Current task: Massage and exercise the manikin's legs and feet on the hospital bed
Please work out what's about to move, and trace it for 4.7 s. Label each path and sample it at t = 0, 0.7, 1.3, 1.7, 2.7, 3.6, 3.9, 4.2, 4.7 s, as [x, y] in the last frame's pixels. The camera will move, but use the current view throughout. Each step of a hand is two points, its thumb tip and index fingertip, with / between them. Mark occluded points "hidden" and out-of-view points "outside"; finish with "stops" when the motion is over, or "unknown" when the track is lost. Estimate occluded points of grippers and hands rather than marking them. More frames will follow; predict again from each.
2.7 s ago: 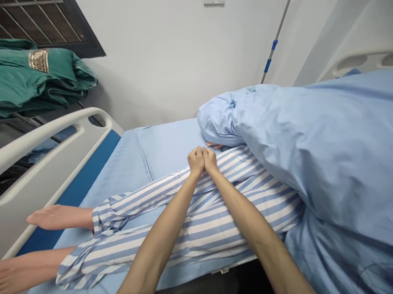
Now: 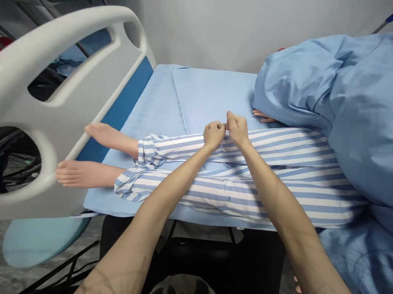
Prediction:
left hand: [223, 121]/[218, 130] [272, 117]/[267, 129] [271, 124]/[264, 133] [214, 140]/[212, 145] [153, 185]/[159, 183] [150, 178]/[153, 180] [147, 178]/[150, 184] [153, 176]/[156, 187] [153, 176]/[155, 187]
right hand: [231, 108]/[229, 126] [294, 108]/[275, 121] [282, 115]/[272, 122] [246, 142]/[246, 143] [208, 186]/[211, 181] [177, 186]/[176, 189] [175, 184]/[174, 192] [175, 186]/[172, 199] [157, 181]/[159, 196]

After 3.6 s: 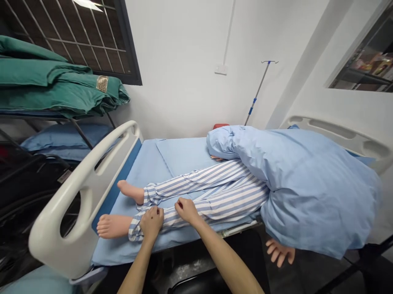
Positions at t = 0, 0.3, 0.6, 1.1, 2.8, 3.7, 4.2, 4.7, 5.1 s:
left hand: [158, 209]/[158, 214] [157, 208]/[158, 214] [162, 205]/[163, 214] [162, 205]/[163, 214] [167, 197]/[169, 208] [187, 194]/[186, 205] [200, 195]/[198, 205] [217, 193]/[215, 202] [228, 189]/[226, 198]
right hand: [179, 204]/[178, 208] [177, 206]/[176, 212] [178, 204]/[177, 213] [166, 205]/[169, 215] [177, 200]/[176, 211] [195, 194]/[194, 205] [210, 192]/[209, 203] [223, 189]/[223, 199] [235, 189]/[233, 198]

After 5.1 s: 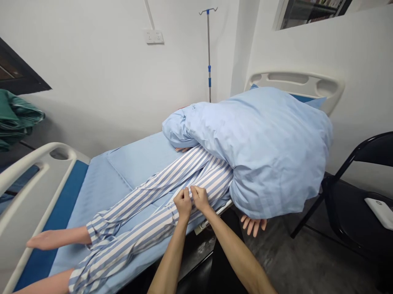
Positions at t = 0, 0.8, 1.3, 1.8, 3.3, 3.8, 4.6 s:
left hand: [185, 188]/[185, 199] [189, 189]/[184, 199] [92, 250]/[95, 261] unknown
right hand: [193, 185]/[194, 195] [214, 170]/[212, 178] [131, 222]/[135, 234] [102, 242]/[109, 253] [156, 203]/[161, 214] [176, 196]/[178, 207] [205, 178]/[206, 188]

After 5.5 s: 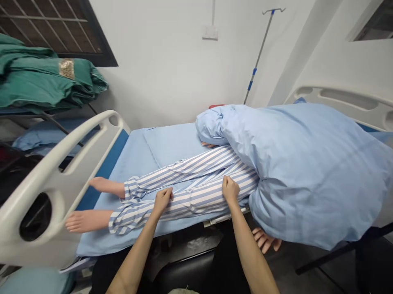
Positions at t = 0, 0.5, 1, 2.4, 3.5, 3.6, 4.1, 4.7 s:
left hand: [173, 188]/[171, 199] [119, 208]/[120, 218] [123, 200]/[123, 212] [143, 197]/[141, 207] [159, 193]/[159, 204] [161, 193]/[161, 205] [173, 187]/[175, 198] [191, 185]/[192, 196]
right hand: [226, 177]/[224, 183] [145, 204]/[147, 213] [126, 205]/[128, 217] [144, 198]/[145, 208] [164, 191]/[166, 202] [168, 190]/[169, 201] [182, 186]/[181, 196] [199, 184]/[198, 192]

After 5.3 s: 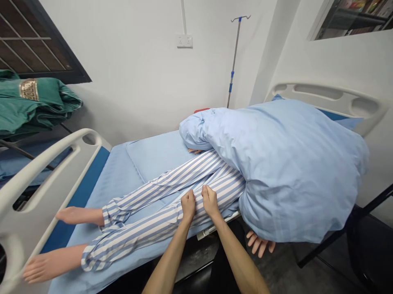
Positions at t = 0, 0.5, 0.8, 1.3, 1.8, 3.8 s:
left hand: [193, 187]/[195, 199] [215, 180]/[216, 191] [217, 182]/[216, 193] [176, 205]/[176, 214] [117, 232]/[122, 234] [115, 223]/[123, 224]
right hand: [204, 186]/[202, 196] [227, 176]/[224, 185] [227, 174]/[224, 180] [218, 181]/[218, 186] [138, 225]/[142, 225] [121, 220]/[123, 226]

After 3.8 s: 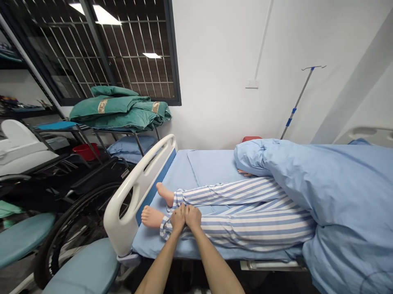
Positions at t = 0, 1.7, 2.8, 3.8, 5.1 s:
left hand: [183, 207]/[186, 211] [189, 209]/[192, 211] [193, 204]/[195, 212] [199, 203]/[201, 211] [209, 202]/[210, 211]
right hand: [188, 206]/[186, 212] [190, 198]/[190, 208] [196, 201]/[192, 209] [200, 201]/[199, 211] [211, 202]/[208, 211]

